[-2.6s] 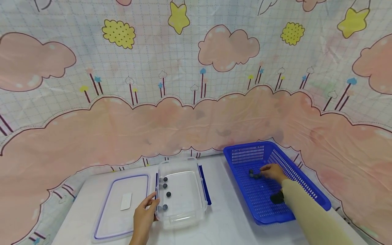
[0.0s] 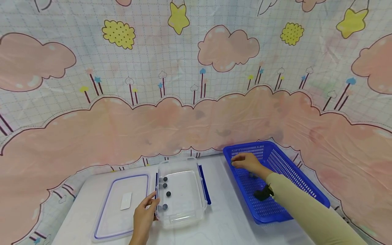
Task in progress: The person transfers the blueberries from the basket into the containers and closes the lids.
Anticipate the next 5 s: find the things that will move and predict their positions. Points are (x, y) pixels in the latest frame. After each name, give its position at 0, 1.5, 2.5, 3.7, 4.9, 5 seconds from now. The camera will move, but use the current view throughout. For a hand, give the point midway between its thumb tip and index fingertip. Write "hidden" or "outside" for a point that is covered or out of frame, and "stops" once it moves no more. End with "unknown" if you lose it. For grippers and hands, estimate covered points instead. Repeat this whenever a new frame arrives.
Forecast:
blueberry: (233, 165) (192, 165) (176, 173) (168, 182) stops
right hand: (227, 162) (189, 164) (172, 173) (185, 155) (247, 168) (247, 169)

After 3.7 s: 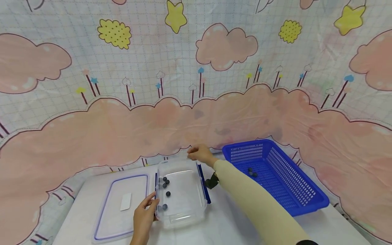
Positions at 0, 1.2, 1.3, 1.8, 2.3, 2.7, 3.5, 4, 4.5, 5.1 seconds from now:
blueberry: (250, 169) (250, 169) (250, 169) (250, 168) (247, 162) (244, 161) (237, 165) (222, 165) (206, 165) (185, 172)
right hand: (185, 155) (247, 167) (247, 168) (246, 169) (243, 161) (239, 158) (233, 163) (218, 165) (202, 164) (181, 172)

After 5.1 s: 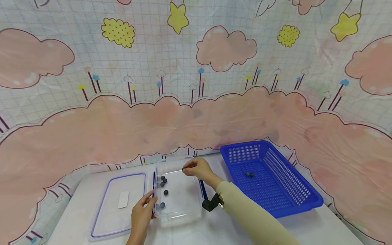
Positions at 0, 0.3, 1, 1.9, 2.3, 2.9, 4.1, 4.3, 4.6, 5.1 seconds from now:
blueberry: (183, 169) (174, 172) (170, 178) (163, 190) stops
blueberry: (252, 175) (252, 175) (252, 175) (252, 175) (252, 175) (251, 175) (249, 163) (246, 163) (239, 163) (218, 164)
right hand: (179, 169) (170, 172) (167, 177) (239, 148) (250, 165) (248, 174) (245, 162) (241, 162) (234, 162) (215, 162)

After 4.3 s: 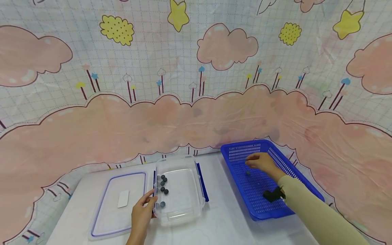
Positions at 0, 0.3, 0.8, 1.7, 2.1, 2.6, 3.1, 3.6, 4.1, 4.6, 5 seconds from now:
blueberry: (247, 163) (239, 163) (219, 163) (192, 168) (184, 171) (175, 183) (177, 186) (168, 186) stops
right hand: (242, 161) (235, 161) (215, 162) (188, 168) (179, 171) (171, 182) (172, 185) (201, 153) (246, 157) (244, 171) (243, 172)

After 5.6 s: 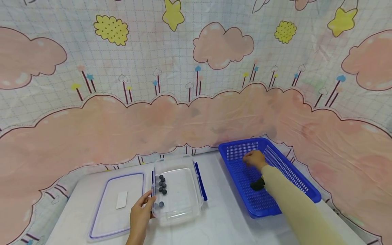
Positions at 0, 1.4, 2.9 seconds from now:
blueberry: (244, 161) (213, 160) (177, 178)
right hand: (240, 160) (208, 159) (171, 177)

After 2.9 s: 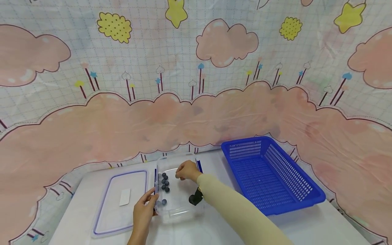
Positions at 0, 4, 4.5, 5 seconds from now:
clear plastic lid with blue seal: (122, 202) (118, 188) (120, 184) (142, 183)
blueberry: (177, 176) hidden hidden (179, 186)
left hand: (151, 191) (130, 200) (139, 197) (157, 196)
right hand: (172, 176) (139, 174) (141, 165) (126, 176)

